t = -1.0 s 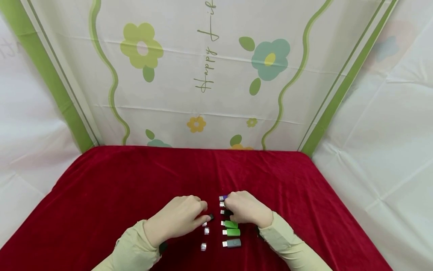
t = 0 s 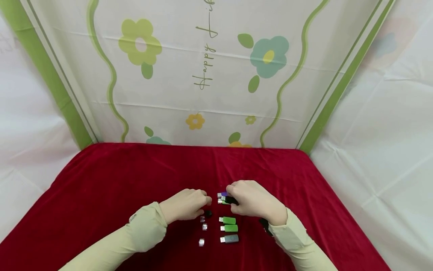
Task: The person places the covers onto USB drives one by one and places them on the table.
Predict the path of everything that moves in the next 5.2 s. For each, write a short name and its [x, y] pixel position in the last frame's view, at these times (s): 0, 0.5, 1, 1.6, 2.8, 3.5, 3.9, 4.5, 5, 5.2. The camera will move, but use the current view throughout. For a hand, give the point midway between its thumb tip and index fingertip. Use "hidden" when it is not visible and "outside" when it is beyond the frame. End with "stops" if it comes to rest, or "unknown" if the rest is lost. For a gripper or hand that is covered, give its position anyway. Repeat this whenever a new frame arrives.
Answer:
black USB cap: [208, 213] [208, 213] [212, 213] [212, 213] [213, 212] [215, 202] [213, 188] [208, 186] [209, 189] [210, 190]
left hand: [204, 212] [208, 216] [209, 215] [210, 217] [211, 218] [217, 209] [215, 195] [211, 192] stops
right hand: [237, 204] [238, 202] [238, 202] [238, 203] [238, 204] [238, 203] [235, 197] stops

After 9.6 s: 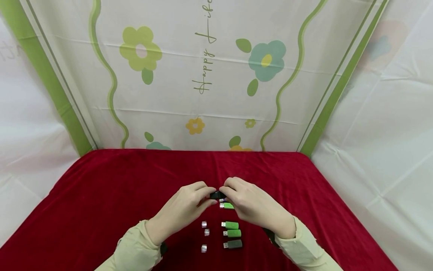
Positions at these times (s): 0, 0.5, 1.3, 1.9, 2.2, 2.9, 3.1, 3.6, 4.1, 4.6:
black USB drive: [223, 195] [221, 195] [224, 201] [228, 207] [228, 209] [231, 212] stops
black USB cap: [214, 196] [214, 195] [217, 202] [221, 208] stops
left hand: [215, 202] [214, 201] [213, 211] [209, 215] [209, 217] [207, 220] [206, 220] [206, 222] stops
right hand: [226, 199] [225, 198] [230, 204] [232, 211] [232, 213] [236, 219] stops

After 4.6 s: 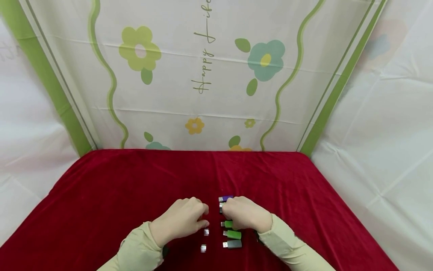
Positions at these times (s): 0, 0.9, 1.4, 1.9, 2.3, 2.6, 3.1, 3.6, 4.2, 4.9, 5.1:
green USB drive: [229, 224] [234, 207] [234, 206] [235, 205] [234, 205] [234, 205] [236, 202] [235, 197] [231, 198] stops
clear USB cap: hidden hidden [205, 224] [205, 224] hidden hidden hidden [213, 193] [219, 197] stops
left hand: [205, 224] [204, 224] [202, 227] [203, 228] [202, 228] [198, 225] [199, 222] [214, 199] [219, 203] stops
right hand: [236, 220] [241, 212] [242, 211] [242, 210] [241, 210] [241, 210] [241, 208] [239, 203] [236, 204] stops

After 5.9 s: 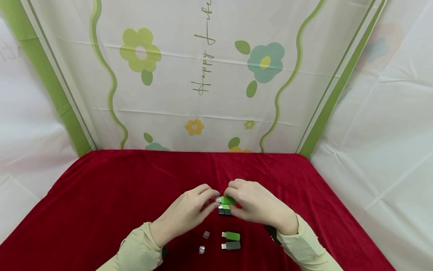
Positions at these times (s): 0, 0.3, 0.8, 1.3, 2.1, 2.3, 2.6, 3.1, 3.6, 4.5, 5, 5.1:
green USB drive: [227, 200] [228, 199] [225, 200] [224, 202] [225, 216] [225, 217] [225, 218] hidden hidden hidden hidden hidden
clear USB cap: [218, 199] [218, 198] [217, 199] [218, 202] [220, 216] [220, 217] [220, 218] hidden hidden hidden [221, 218] [221, 218]
green USB drive: [231, 236] [231, 236] [231, 236] [231, 236] [231, 236] [231, 236] [231, 236] [231, 236] [228, 235] [228, 234] [228, 228] [229, 222]
left hand: [218, 204] [217, 203] [217, 205] [217, 209] [204, 218] [203, 219] [204, 221] [203, 222] stops
right hand: [231, 206] [231, 204] [229, 204] [230, 207] [235, 216] [234, 217] [233, 219] [234, 232] [232, 233] [232, 231] [234, 230] [236, 226]

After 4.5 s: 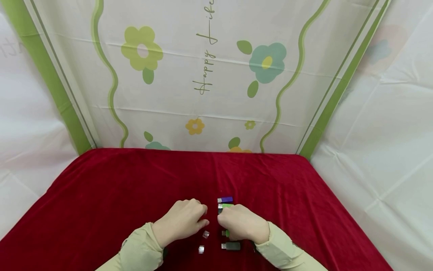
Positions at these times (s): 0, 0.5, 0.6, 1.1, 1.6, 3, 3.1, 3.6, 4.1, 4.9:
green USB drive: [228, 234] [228, 228] [229, 222] [236, 205] [241, 202] [240, 203] [240, 203] [238, 202] [230, 204] [224, 210]
clear USB cap: [206, 235] [206, 235] [206, 235] [206, 235] [207, 234] [207, 231] [207, 228] [206, 202] [210, 204] [212, 209]
left hand: [203, 225] [202, 224] [202, 224] [206, 231] [206, 236] [203, 234] [203, 230] [204, 208] [207, 208] [207, 213]
right hand: [232, 231] [235, 230] [237, 226] [243, 209] [248, 206] [248, 207] [248, 207] [243, 207] [240, 209] [232, 213]

